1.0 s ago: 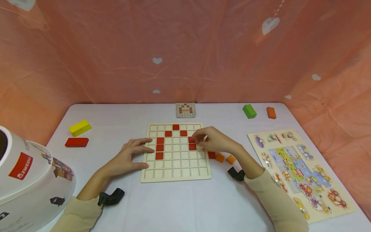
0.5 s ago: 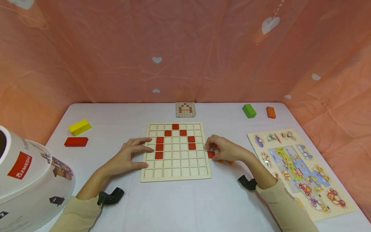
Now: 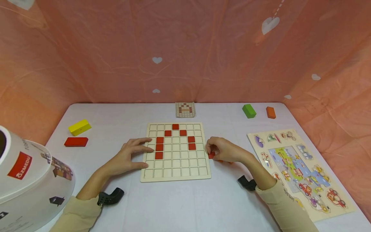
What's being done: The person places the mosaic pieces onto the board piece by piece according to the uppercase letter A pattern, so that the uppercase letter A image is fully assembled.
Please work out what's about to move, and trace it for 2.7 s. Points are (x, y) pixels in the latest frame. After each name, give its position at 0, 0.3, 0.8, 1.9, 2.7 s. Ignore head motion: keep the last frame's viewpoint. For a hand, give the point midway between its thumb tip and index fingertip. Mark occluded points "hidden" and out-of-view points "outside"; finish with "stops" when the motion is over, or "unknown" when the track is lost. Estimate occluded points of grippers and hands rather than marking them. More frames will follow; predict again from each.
red square mosaic tile: (211, 155) (213, 150) (196, 153) stops
orange square mosaic tile: hidden hidden hidden (216, 142) (206, 137)
right hand: (210, 157) (209, 155) (193, 152) (207, 138) (204, 139)

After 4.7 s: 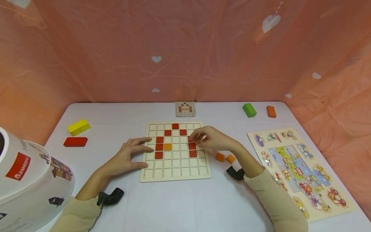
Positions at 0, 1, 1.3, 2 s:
orange square mosaic tile: (220, 157) (217, 153) (192, 142) (175, 146)

